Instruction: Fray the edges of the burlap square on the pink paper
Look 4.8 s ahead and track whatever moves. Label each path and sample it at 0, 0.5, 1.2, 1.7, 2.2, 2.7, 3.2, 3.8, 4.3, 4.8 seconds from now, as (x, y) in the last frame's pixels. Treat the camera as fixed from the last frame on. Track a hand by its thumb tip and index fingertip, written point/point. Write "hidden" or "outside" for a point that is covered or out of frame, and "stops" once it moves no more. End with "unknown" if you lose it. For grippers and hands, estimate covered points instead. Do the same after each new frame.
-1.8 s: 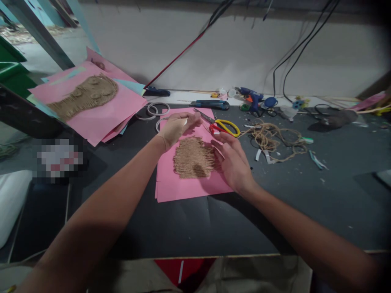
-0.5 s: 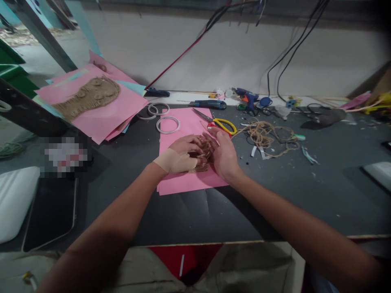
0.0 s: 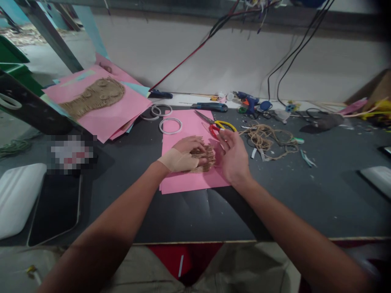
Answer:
small white tape strip: hidden hidden hidden hidden (224, 131) (238, 136) (239, 134) (223, 142) (217, 149) (223, 155)
left hand: (204, 161)/(205, 155) (205, 160)/(204, 156) (208, 162)/(204, 158) (208, 166)/(204, 158) (208, 167)/(203, 158) (211, 170)/(208, 168) (205, 168)/(210, 163) (213, 181)/(213, 156) stops
right hand: (235, 130)/(224, 133) (227, 129)/(217, 133) (225, 128)/(214, 131) (229, 135)/(225, 138) (232, 134)/(225, 123) (227, 137)/(218, 124) (230, 134)/(216, 129) (224, 138)/(223, 137) (215, 155)/(218, 145) (220, 152)/(225, 154)

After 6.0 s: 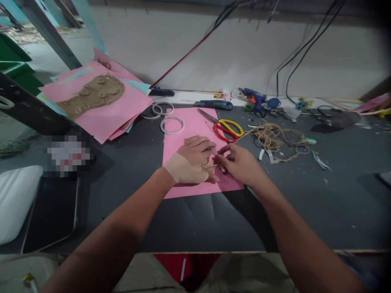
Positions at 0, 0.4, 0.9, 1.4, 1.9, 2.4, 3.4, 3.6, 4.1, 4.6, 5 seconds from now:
left hand: (216, 183)/(216, 156) (217, 184)/(217, 156) (217, 183)/(217, 154) (217, 183)/(216, 154) (217, 183)/(216, 155) (217, 183)/(216, 157) (217, 180)/(216, 158) (218, 170)/(214, 165) (219, 170)/(214, 170) (221, 177)/(214, 170) (221, 176)/(214, 170)
right hand: (217, 155)/(219, 156) (215, 154)/(215, 148) (215, 155)/(213, 150) (216, 154)/(212, 150) (215, 153)/(212, 150) (218, 157)/(216, 147) (220, 160)/(219, 149) (221, 161)/(219, 149) (221, 160)/(219, 149) (221, 162)/(218, 152) (222, 164)/(219, 151)

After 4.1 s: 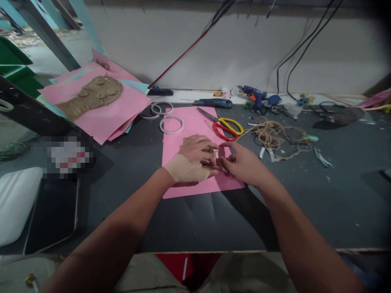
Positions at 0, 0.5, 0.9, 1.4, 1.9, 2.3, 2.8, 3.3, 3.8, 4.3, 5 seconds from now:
left hand: (218, 170)/(214, 169) (221, 176)/(213, 169) (221, 176)/(214, 170) (203, 147)/(202, 146) (198, 139)/(195, 139) (198, 138)/(195, 139) (199, 141)/(197, 142) (199, 142)/(197, 142) (199, 139)/(196, 139) stops
right hand: (221, 159)/(219, 148) (221, 161)/(218, 151) (222, 163)/(219, 149) (223, 171)/(217, 151) (223, 181)/(223, 167) (219, 174)/(220, 171) (216, 173)/(220, 177) (224, 168)/(224, 166) (221, 162)/(219, 161) (224, 154)/(215, 146) (221, 154)/(217, 150)

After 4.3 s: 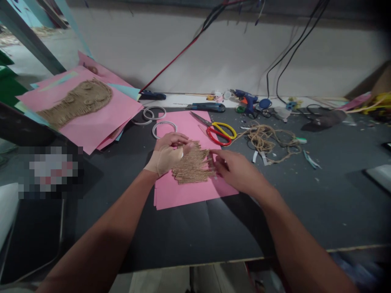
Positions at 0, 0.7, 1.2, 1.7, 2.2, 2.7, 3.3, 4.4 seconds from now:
left hand: (191, 145)/(189, 145) (192, 146)/(189, 146) (193, 147)/(191, 147) (194, 148)/(193, 149) (193, 134)/(193, 133) (197, 132)/(198, 133) (197, 133)/(198, 134) (169, 105)/(177, 108)
right hand: (218, 161)/(209, 152) (215, 160)/(211, 156) (218, 158)/(207, 151) (218, 158)/(206, 151) (214, 174)/(207, 154) (224, 179)/(208, 156) (215, 153)/(209, 141) (212, 152)/(203, 141)

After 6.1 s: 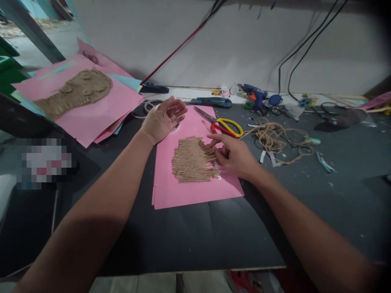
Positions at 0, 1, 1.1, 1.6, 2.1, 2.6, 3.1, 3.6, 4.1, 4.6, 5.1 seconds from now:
left hand: (172, 95)/(182, 99) (174, 96)/(181, 102) (174, 95)/(182, 102) (175, 95)/(182, 101) (175, 95)/(183, 100) (174, 96)/(183, 102) (175, 96)/(183, 101) (178, 96)/(184, 102) stops

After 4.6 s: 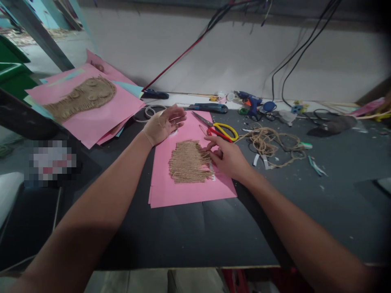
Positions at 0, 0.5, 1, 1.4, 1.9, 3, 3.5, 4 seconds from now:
left hand: (177, 104)/(181, 111) (176, 105)/(181, 110) (176, 104)/(182, 111) (177, 104)/(182, 110) (176, 103)/(183, 111) (183, 109)/(186, 115) (196, 136)/(196, 134) (195, 141)/(197, 138)

